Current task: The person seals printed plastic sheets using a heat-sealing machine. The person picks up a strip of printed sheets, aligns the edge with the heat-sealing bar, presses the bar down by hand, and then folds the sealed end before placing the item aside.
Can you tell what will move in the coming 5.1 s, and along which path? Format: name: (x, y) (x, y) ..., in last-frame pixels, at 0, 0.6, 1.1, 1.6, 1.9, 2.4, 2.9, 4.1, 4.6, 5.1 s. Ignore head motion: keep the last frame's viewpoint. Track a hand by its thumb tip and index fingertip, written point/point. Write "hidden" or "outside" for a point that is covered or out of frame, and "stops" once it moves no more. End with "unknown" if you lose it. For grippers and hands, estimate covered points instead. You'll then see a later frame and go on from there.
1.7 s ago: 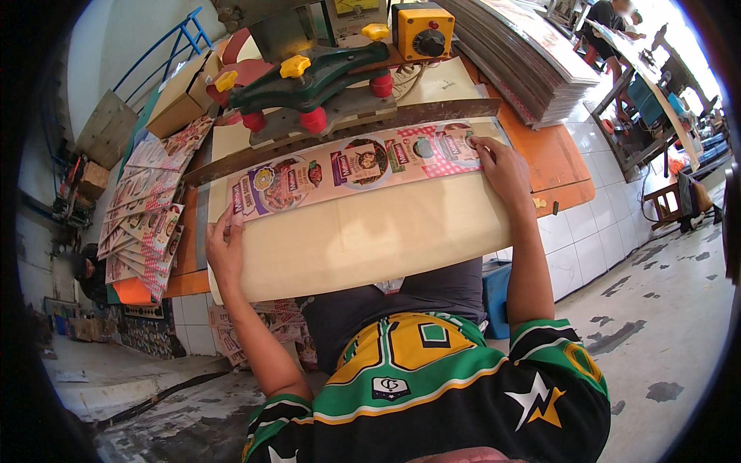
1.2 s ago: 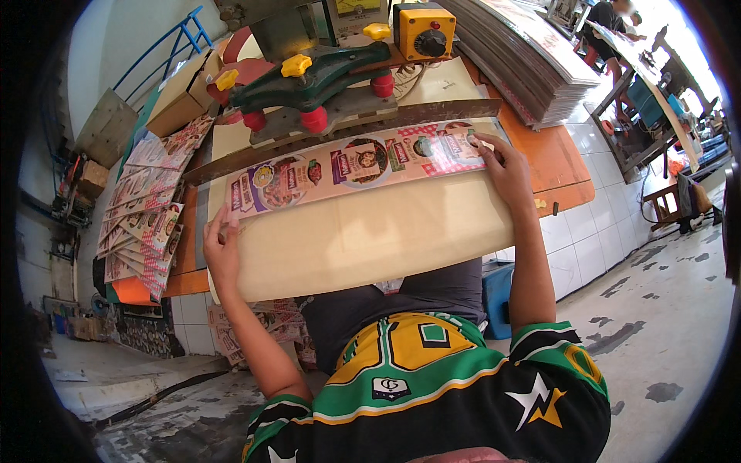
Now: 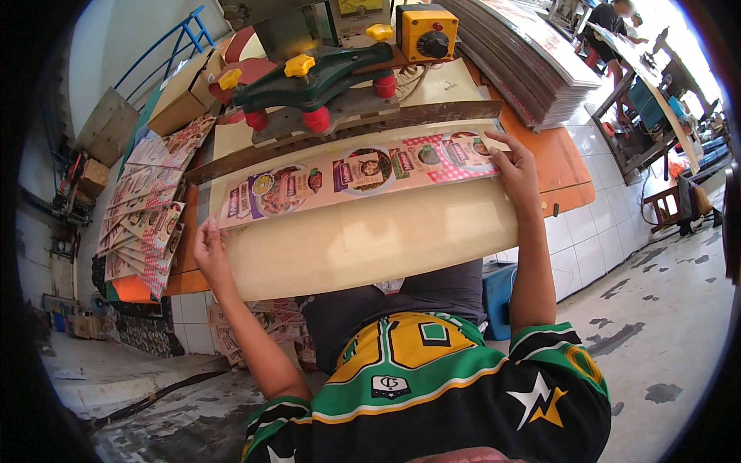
pink printed plastic strip: (357, 175) (358, 171) (358, 173) (363, 169) (369, 174) (364, 161) (369, 161) (350, 187) (364, 199) (368, 201)
left hand: (212, 222)/(215, 214) (220, 221)/(214, 210) (218, 223)/(227, 225) (221, 220)/(229, 231) (204, 234)/(216, 254) (208, 228)/(203, 219) (220, 229)/(222, 232) (199, 243)/(199, 236) (188, 252)/(194, 248) (180, 250)/(186, 252)
right hand: (492, 151)/(487, 135) (492, 149)/(492, 130) (489, 146)/(492, 129) (503, 149)/(503, 128) (521, 152)/(524, 125) (522, 148)/(531, 117) (529, 145)/(542, 116) (494, 153)/(493, 151) (506, 155)/(495, 156) (505, 148)/(496, 158)

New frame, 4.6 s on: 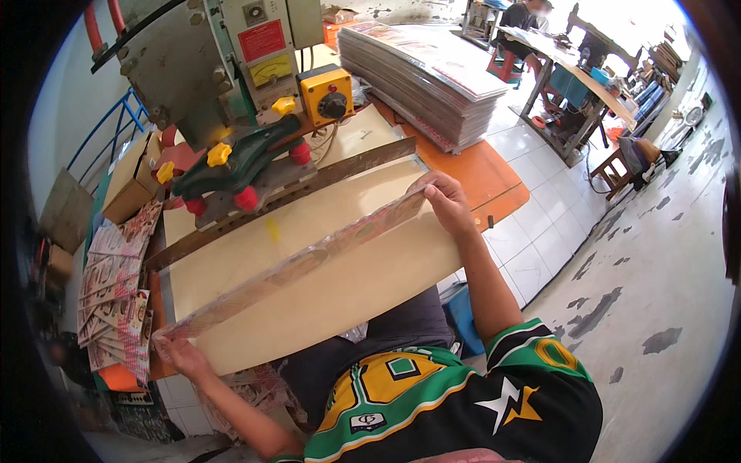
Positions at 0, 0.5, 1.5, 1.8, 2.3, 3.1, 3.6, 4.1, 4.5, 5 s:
pink printed plastic strip: (303, 262) (307, 263) (340, 321) (332, 326) (329, 338) (317, 342) (310, 350) (317, 345) (312, 346) (322, 348)
left hand: (162, 338)/(166, 333) (154, 336)/(160, 337) (297, 365)/(280, 342) (318, 331)/(312, 327) (312, 320)/(314, 316) (286, 326)/(304, 324) (292, 327)/(287, 305) (304, 328)/(314, 320) (286, 334)/(307, 328) (219, 353)/(239, 343)
right hand: (424, 187)/(416, 190) (421, 182)/(416, 192) (370, 265)/(370, 266) (341, 316)/(338, 304) (342, 339)/(349, 329) (327, 346)/(319, 334) (329, 351)/(321, 339) (326, 351)/(334, 343) (325, 356)/(329, 347) (353, 351)/(334, 339)

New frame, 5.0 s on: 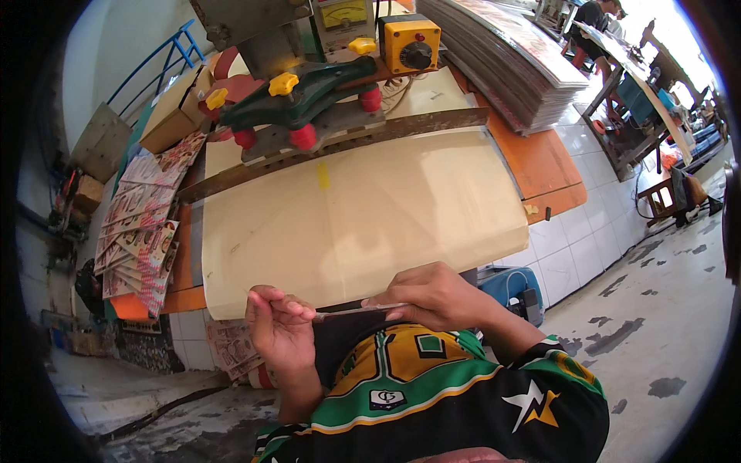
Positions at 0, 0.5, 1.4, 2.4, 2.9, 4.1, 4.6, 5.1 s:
pink printed plastic strip: (359, 309) (422, 296) (496, 207) (408, 207) (391, 224) (391, 223) (387, 223) (399, 231)
thin clear plastic offcut: (324, 314) (209, 326) hidden (236, 225) (251, 228) hidden hidden hidden
left hand: (245, 297)/(269, 289) (152, 325)/(150, 311) (155, 311)/(150, 301) (226, 233)/(237, 236) (236, 250)/(240, 258) (216, 252)/(231, 249) (202, 260)/(211, 254) (186, 300)/(194, 294)
right hand: (390, 317)/(373, 302) (566, 228)/(553, 218) (641, 160)/(628, 144) (549, 161)/(536, 161) (512, 160)/(500, 159) (519, 163)/(504, 159) (517, 166)/(504, 161) (524, 163)/(508, 162)

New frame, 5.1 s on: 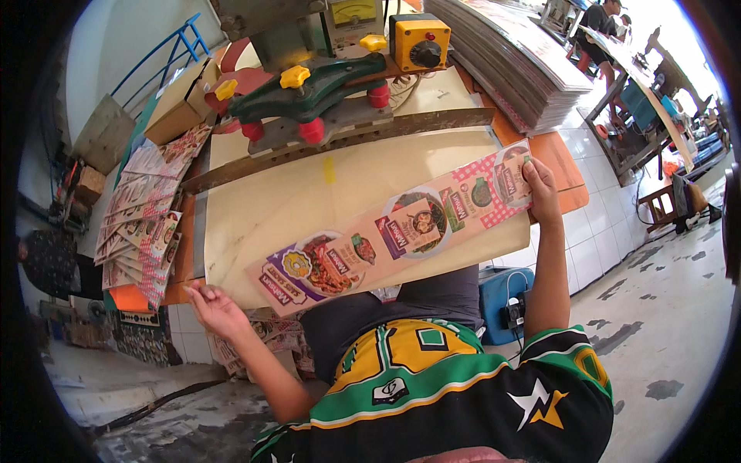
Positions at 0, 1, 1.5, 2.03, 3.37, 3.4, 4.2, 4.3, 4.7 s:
pink printed plastic strip: (403, 227) (402, 206) (403, 196) (268, 247) (126, 213) (124, 217) (138, 201) stops
left hand: (187, 291)/(196, 285) (303, 329)/(307, 327) (305, 322)/(303, 316) (278, 307)/(260, 268) (169, 205)/(165, 194) (166, 206)/(161, 196) (148, 198)/(145, 190) (142, 204)/(137, 196) (181, 253)/(171, 235)
right hand: (528, 164)/(512, 162) (534, 159)/(519, 158) (542, 163)/(524, 156) (423, 229)/(406, 218) (459, 193)/(457, 201) (457, 193)/(455, 201) (499, 167)/(492, 171) (546, 140)/(538, 141) (608, 96)/(605, 94)

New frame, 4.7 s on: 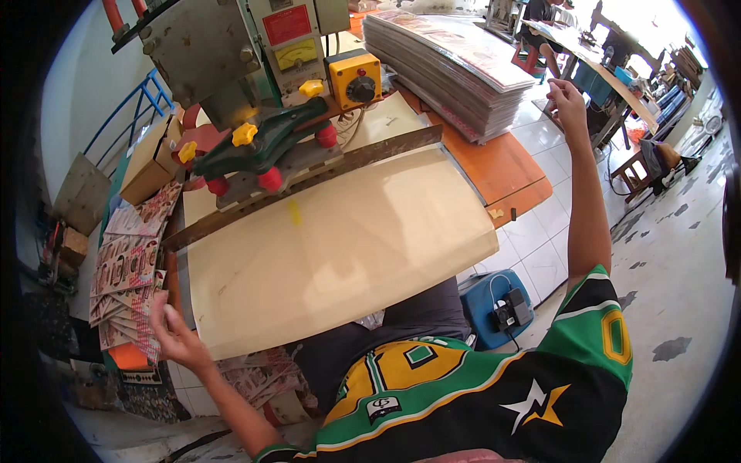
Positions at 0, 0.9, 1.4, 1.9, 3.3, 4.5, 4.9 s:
pink printed plastic strip: (457, 46) (457, 43) (456, 44) (459, 42) (525, 61) (334, 232) (313, 239)
left hand: (171, 310)/(160, 293) (256, 301)/(255, 289) (255, 299)/(255, 288) (257, 298)/(255, 288) (257, 297)/(256, 288) (177, 268)/(183, 258) (177, 269)/(186, 265)
right hand: (551, 84)/(549, 83) (538, 77)/(537, 81) (535, 74)/(540, 84) (537, 66)/(545, 80) (613, 134)/(608, 125) (467, 146)/(452, 143) (420, 161)/(406, 162)

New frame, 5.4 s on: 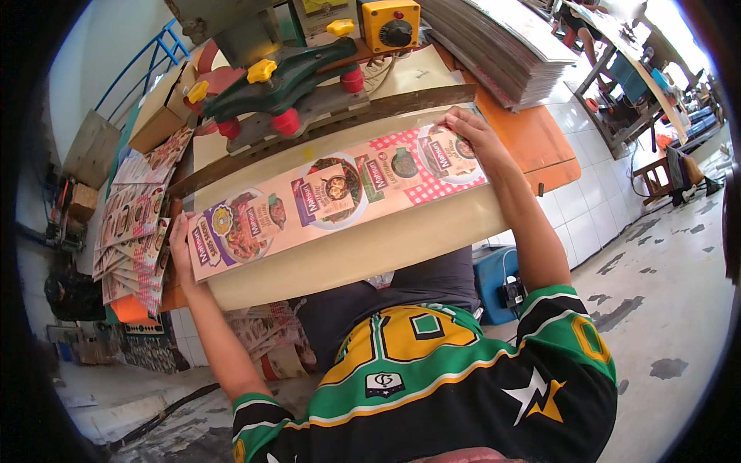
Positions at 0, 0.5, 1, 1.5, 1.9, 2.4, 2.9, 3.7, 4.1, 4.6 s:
pink printed plastic strip: (329, 194) (333, 194) (334, 196) (336, 181) (338, 186) (336, 174) (335, 163) stops
left hand: (181, 216)/(193, 216) (183, 214)/(194, 216) (184, 216)/(194, 221) (175, 225)/(180, 222) (200, 242)/(200, 242) (209, 215)/(207, 204) (211, 202)/(211, 197) stops
right hand: (449, 117)/(441, 124) (450, 120)/(432, 123) (449, 124)/(439, 126) (472, 120)/(466, 122) (478, 148)/(473, 149) (455, 135)/(457, 126) (448, 122)/(448, 118) stops

